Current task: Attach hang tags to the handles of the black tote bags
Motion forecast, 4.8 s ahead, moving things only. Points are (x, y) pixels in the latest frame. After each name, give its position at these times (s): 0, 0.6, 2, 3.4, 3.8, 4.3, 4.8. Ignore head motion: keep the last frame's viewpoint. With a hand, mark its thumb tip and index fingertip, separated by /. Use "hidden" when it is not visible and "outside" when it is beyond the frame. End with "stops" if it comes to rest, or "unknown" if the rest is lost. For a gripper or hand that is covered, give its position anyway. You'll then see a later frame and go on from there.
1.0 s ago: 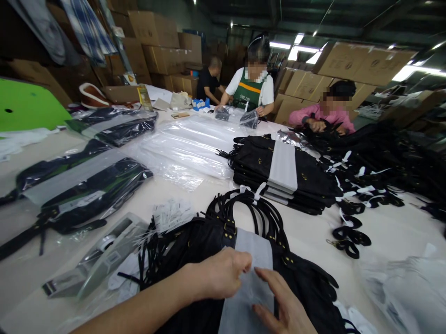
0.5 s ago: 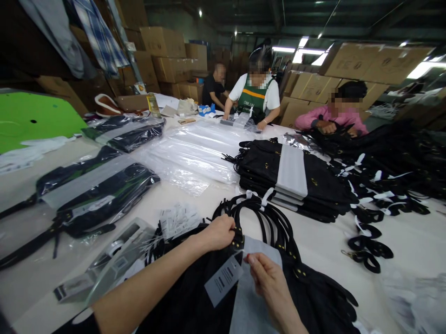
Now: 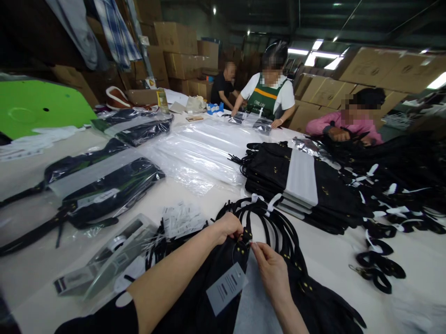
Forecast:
grey hang tag: (227, 288) (230, 279) (225, 267) stops
left hand: (248, 227)/(246, 231) (242, 241)/(249, 239) (233, 234)/(232, 232) (234, 236)/(235, 236) (232, 235)/(233, 236) (233, 233)/(232, 234) (232, 234)/(235, 237)
right hand: (254, 242)/(248, 248) (248, 243)/(251, 252) (237, 236)/(233, 236) (236, 236)/(236, 242) stops

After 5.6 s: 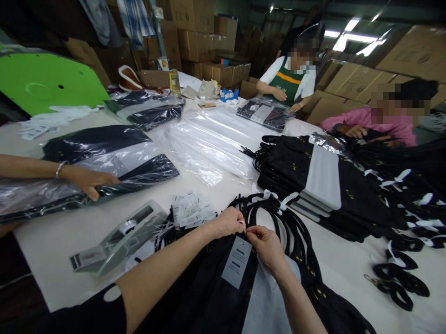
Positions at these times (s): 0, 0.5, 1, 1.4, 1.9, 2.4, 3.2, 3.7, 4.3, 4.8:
black tote bag with white wrap band: (261, 291) (261, 291) (261, 291) (261, 292) (262, 289) (260, 285) (261, 275) stops
left hand: (242, 229)/(246, 231) (241, 231)/(245, 230) (244, 230)/(244, 230) (241, 229)/(244, 231) (237, 226)/(242, 227) (243, 230)/(247, 232) (242, 219)/(242, 221) (240, 231)/(245, 235) (242, 230)/(248, 234) (248, 230)/(251, 229)
right hand: (248, 232)/(245, 235) (247, 232)/(244, 236) (247, 232)/(244, 235) (247, 232)/(246, 237) (257, 243)/(258, 237) (256, 237)/(256, 233) (257, 237)/(254, 232) (254, 236)/(257, 226) (255, 241)/(256, 232) (254, 236)/(256, 231)

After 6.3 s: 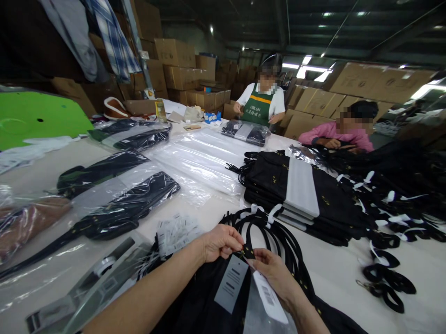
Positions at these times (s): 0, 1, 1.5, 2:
grey hang tag: (231, 283) (226, 317) stops
white barcode tag: (269, 297) (236, 284) (235, 282) (228, 263)
black tote bag with white wrap band: (259, 304) (269, 332) stops
left hand: (239, 249)/(241, 243) (226, 276)/(222, 277) (227, 295)/(225, 288) (237, 295)/(238, 289)
right hand: (248, 259)/(250, 255) (238, 286)/(240, 289) (235, 283)/(237, 283) (239, 273)/(229, 288)

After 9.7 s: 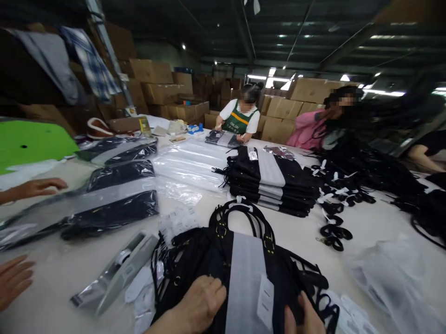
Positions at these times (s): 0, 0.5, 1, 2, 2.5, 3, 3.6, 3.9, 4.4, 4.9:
grey hang tag: hidden hidden (271, 288) hidden hidden hidden (226, 265) (225, 266) (226, 267) (228, 258)
left hand: (215, 293)/(220, 301) (222, 262)/(231, 253) (222, 285)/(217, 288) (213, 227)/(219, 232) (212, 225)/(215, 233) (218, 235)/(219, 238) (220, 243)/(221, 245) (219, 245)/(220, 247) (219, 251)/(223, 250) (222, 248)/(226, 252)

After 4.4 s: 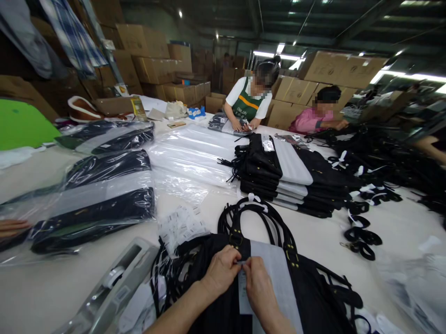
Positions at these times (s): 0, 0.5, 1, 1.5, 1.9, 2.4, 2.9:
grey hang tag: (245, 290) (246, 278) stops
right hand: (249, 265)/(245, 269) (250, 266)/(244, 269) (242, 258)/(241, 264) (245, 259)/(242, 258) (244, 256)/(241, 257) stops

